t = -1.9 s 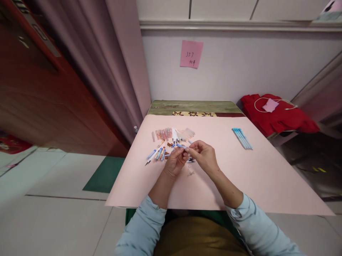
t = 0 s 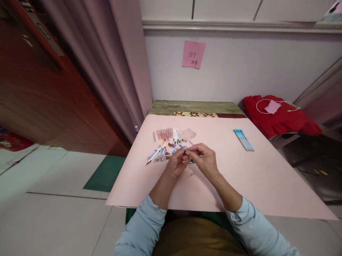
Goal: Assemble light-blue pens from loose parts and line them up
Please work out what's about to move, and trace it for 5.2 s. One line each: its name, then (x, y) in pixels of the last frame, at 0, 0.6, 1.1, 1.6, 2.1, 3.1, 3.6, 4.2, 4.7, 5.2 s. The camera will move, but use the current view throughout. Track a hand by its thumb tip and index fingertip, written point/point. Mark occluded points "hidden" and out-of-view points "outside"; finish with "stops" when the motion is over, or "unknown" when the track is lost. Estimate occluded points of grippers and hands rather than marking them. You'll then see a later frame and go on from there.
light-blue pen grip section: (182, 146) (183, 148) (182, 147) (176, 145) (174, 143) stops
left hand: (185, 148)/(185, 150) (186, 149)/(186, 152) (182, 147)/(184, 149) (178, 146)/(178, 145) stops
right hand: (188, 152)/(189, 151) (189, 152)/(190, 151) (198, 151)/(199, 152) (206, 151)/(204, 152) (207, 151)/(206, 153) (192, 162)/(193, 163) (198, 156)/(198, 158) (207, 152)/(206, 154) (195, 162)/(194, 163) (194, 161)/(194, 161)

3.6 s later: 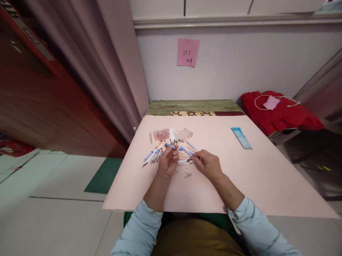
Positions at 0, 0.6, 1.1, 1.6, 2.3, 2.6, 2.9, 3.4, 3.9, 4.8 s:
white ink refill: hidden hidden (184, 161) (183, 161) (186, 147) (185, 150) stops
right hand: (195, 157)/(194, 158) (204, 152)/(203, 154) (192, 163)/(191, 163) (190, 161)/(191, 162) (195, 156)/(195, 157) (195, 156)/(195, 157) (203, 155)/(204, 157) (202, 158)/(201, 157) (204, 160)/(201, 159) (201, 160)/(199, 159)

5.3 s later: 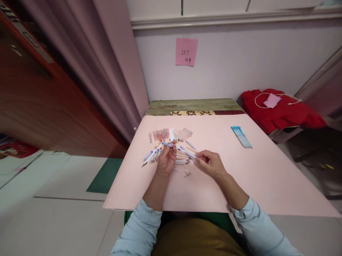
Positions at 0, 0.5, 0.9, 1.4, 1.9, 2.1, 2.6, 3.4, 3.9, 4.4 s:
light-blue pen grip section: (168, 144) (171, 145) (171, 145) (174, 145) stops
left hand: (169, 146)/(170, 144) (174, 147)/(175, 146) (174, 147)/(176, 145) (179, 148)/(179, 146) (179, 148)/(179, 147) (182, 149)/(182, 148) (182, 149)/(183, 148) (181, 148)/(181, 147) (182, 148)/(182, 148) (183, 149)/(184, 148)

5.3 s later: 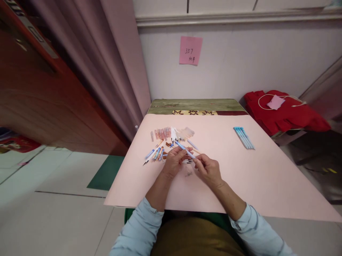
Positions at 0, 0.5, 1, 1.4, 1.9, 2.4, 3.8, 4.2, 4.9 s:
light-blue pen grip section: (180, 145) (182, 146) (183, 146) (183, 147) (184, 147) (190, 139) (194, 143) (193, 143) (190, 148)
pale-blue pen barrel: (191, 156) (193, 158) (192, 156) (191, 156) (195, 158) (197, 150) (202, 153) (201, 152) (202, 156)
small blue pen cap: hidden hidden hidden hidden hidden hidden hidden (169, 144) (178, 142)
left hand: (187, 150)/(189, 148) (188, 150)/(190, 150) (188, 151)/(191, 150) (188, 151)/(191, 150) (191, 150)/(192, 150) (196, 143)/(197, 145) (169, 150)/(170, 151) (169, 149)/(169, 152) (180, 142)/(177, 143)
right hand: (195, 160)/(195, 162) (192, 162)/(194, 161) (194, 161)/(193, 163) (194, 161)/(194, 160) (193, 162)/(193, 160) (198, 152)/(195, 158) (203, 155)/(202, 153) (202, 155)/(201, 153) (201, 156)/(198, 152)

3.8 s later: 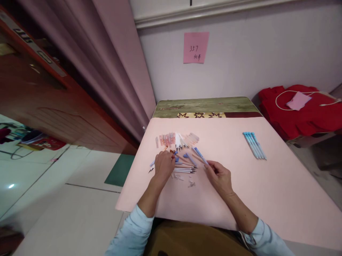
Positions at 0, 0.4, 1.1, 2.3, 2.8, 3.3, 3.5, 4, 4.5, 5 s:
light-blue pen grip section: (198, 153) (197, 153) (194, 159) (191, 159) (190, 158) (191, 158) (191, 158) (195, 158) (251, 137) (241, 136)
pale-blue pen barrel: (207, 164) (206, 163) (206, 168) (206, 167) (206, 167) (206, 167) (206, 167) (210, 169) (258, 150) (245, 144)
small blue pen cap: hidden (173, 152) (181, 153) (183, 153) (184, 154) (186, 155) (185, 155) (190, 155) (247, 132) (239, 132)
left hand: (173, 158)/(174, 160) (173, 158)/(174, 161) (183, 154)/(180, 154) (183, 154)/(183, 152) (186, 155)/(186, 151) (187, 155)/(186, 153) (187, 155)/(186, 154) (193, 154)/(190, 151) (200, 178)/(200, 177) (202, 192)/(206, 190)
right hand: (207, 166)/(206, 164) (206, 166)/(205, 164) (205, 168)/(202, 163) (205, 169)/(203, 164) (205, 169)/(203, 165) (205, 169)/(203, 165) (205, 169)/(203, 164) (209, 168)/(210, 169) (260, 155)/(260, 157) (250, 147)/(251, 151)

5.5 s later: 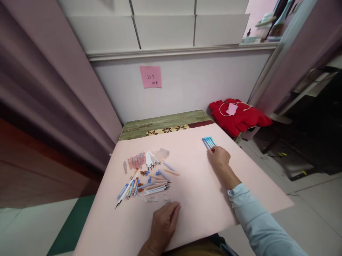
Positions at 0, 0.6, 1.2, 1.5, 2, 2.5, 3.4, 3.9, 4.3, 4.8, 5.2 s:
light-blue pen grip section: (122, 191) (122, 191) (122, 191) (122, 191) (122, 191) (122, 191) (123, 196) (125, 193) (125, 193) (145, 182) (150, 187)
left hand: (177, 210)/(182, 206) (177, 209)/(181, 204) (178, 210)/(183, 207) (179, 211)/(183, 209) (180, 211)/(183, 210) (180, 212)/(183, 209) (115, 204)/(119, 196) (121, 200)/(122, 197) (120, 200)/(122, 200) (143, 188)/(142, 185) (148, 192)/(151, 188)
right hand: (210, 150)/(212, 151) (223, 148)/(224, 150) (223, 152)/(224, 152) (223, 153)/(224, 152) (186, 163)/(185, 164) (175, 174)/(174, 175) (178, 170)/(179, 170) (178, 170)/(179, 170) (179, 170)/(179, 170) (177, 173)/(176, 174) (174, 177)/(174, 177)

